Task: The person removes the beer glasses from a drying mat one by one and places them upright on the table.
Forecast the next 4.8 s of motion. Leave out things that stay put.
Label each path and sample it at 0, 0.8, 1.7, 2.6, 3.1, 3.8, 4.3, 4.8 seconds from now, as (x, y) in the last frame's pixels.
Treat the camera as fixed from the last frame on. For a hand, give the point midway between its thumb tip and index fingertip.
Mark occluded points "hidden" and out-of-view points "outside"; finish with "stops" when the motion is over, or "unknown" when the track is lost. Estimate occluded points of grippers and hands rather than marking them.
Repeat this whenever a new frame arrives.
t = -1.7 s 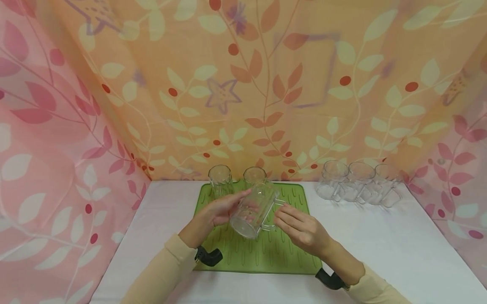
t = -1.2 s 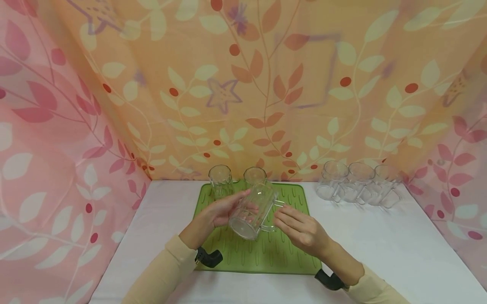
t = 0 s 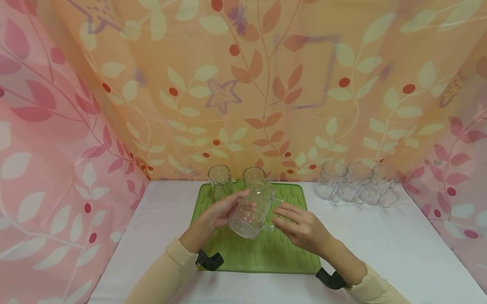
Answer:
clear glass beer mug: (252, 211) (249, 211) (248, 214) (252, 219) (253, 219) (254, 220) stops
left hand: (250, 195) (243, 198) (244, 204) (247, 210) (248, 212) (250, 213) (252, 217) (253, 218)
right hand: (273, 225) (272, 224) (282, 209) (283, 209) (281, 210) (280, 213) (281, 216) (283, 216)

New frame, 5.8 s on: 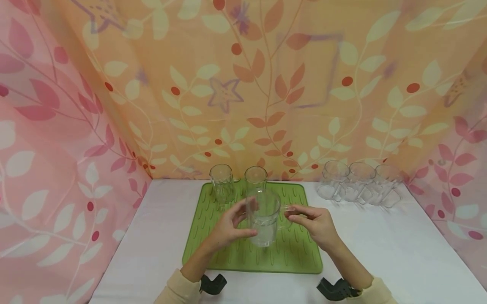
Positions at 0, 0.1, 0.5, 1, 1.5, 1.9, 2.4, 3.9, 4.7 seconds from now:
clear glass beer mug: (263, 218) (265, 217) (272, 211) (283, 206) (296, 203) (307, 201) (323, 200) (349, 206) (352, 210)
left hand: (255, 216) (255, 216) (249, 218) (239, 221) (230, 225) (220, 227) (209, 231) (192, 247) (191, 255)
right hand: (288, 214) (289, 214) (298, 211) (310, 208) (322, 209) (332, 209) (347, 211) (371, 221) (372, 227)

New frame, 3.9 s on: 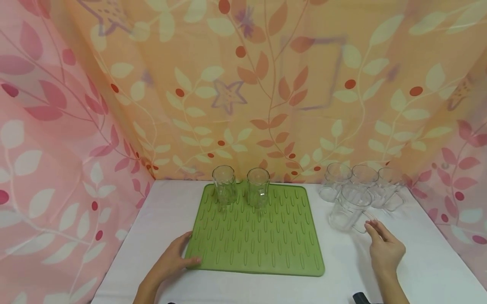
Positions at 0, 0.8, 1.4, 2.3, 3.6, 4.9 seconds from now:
right hand: (373, 224) (375, 230) (370, 230) (369, 230) (367, 215) (287, 198)

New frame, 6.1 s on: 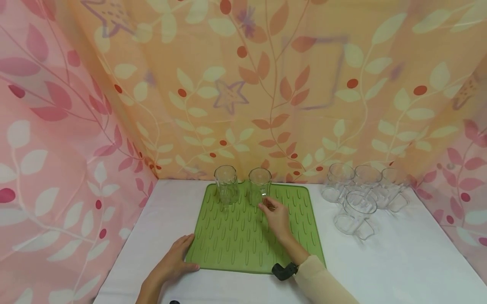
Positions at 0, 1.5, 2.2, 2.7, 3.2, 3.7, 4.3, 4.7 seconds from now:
clear glass beer mug: (259, 187) (268, 190) (267, 191) (273, 191) (276, 194) (279, 200) (276, 205) (275, 206)
right hand: (259, 203) (282, 198) (283, 198) (289, 198) (294, 202) (300, 209) (297, 215) (296, 217)

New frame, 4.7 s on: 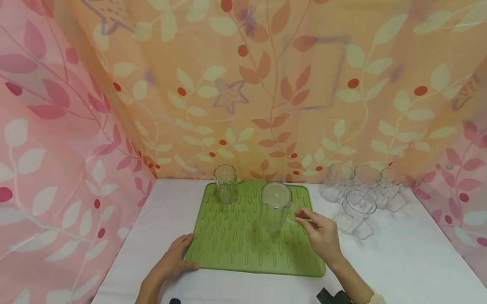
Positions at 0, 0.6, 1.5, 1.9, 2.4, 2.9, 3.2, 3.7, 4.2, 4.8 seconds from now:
clear glass beer mug: (275, 206) (274, 203) (269, 201) (265, 204) (263, 205) (263, 207) (263, 208) (261, 211) (260, 214) (259, 215)
left hand: (194, 253) (194, 253) (191, 254) (194, 244) (213, 224) (233, 213) (239, 207) (249, 205) (256, 201) (257, 204)
right hand: (296, 217) (296, 215) (293, 214) (290, 214) (289, 216) (289, 218) (288, 221) (284, 225) stops

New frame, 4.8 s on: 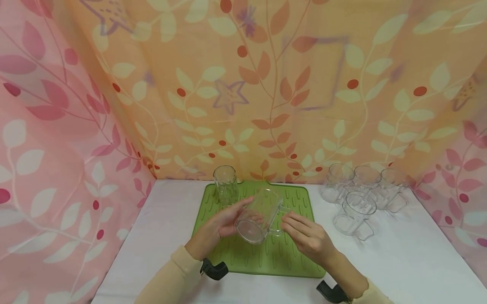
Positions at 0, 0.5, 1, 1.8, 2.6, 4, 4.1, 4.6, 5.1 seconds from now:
clear glass beer mug: (259, 216) (258, 216) (256, 215) (256, 217) (258, 224) (263, 230) stops
left hand: (257, 204) (257, 205) (253, 205) (253, 209) (253, 220) (256, 232) (256, 232) (255, 231) (256, 227)
right hand: (283, 228) (281, 229) (280, 229) (289, 217) (289, 217) (288, 224) stops

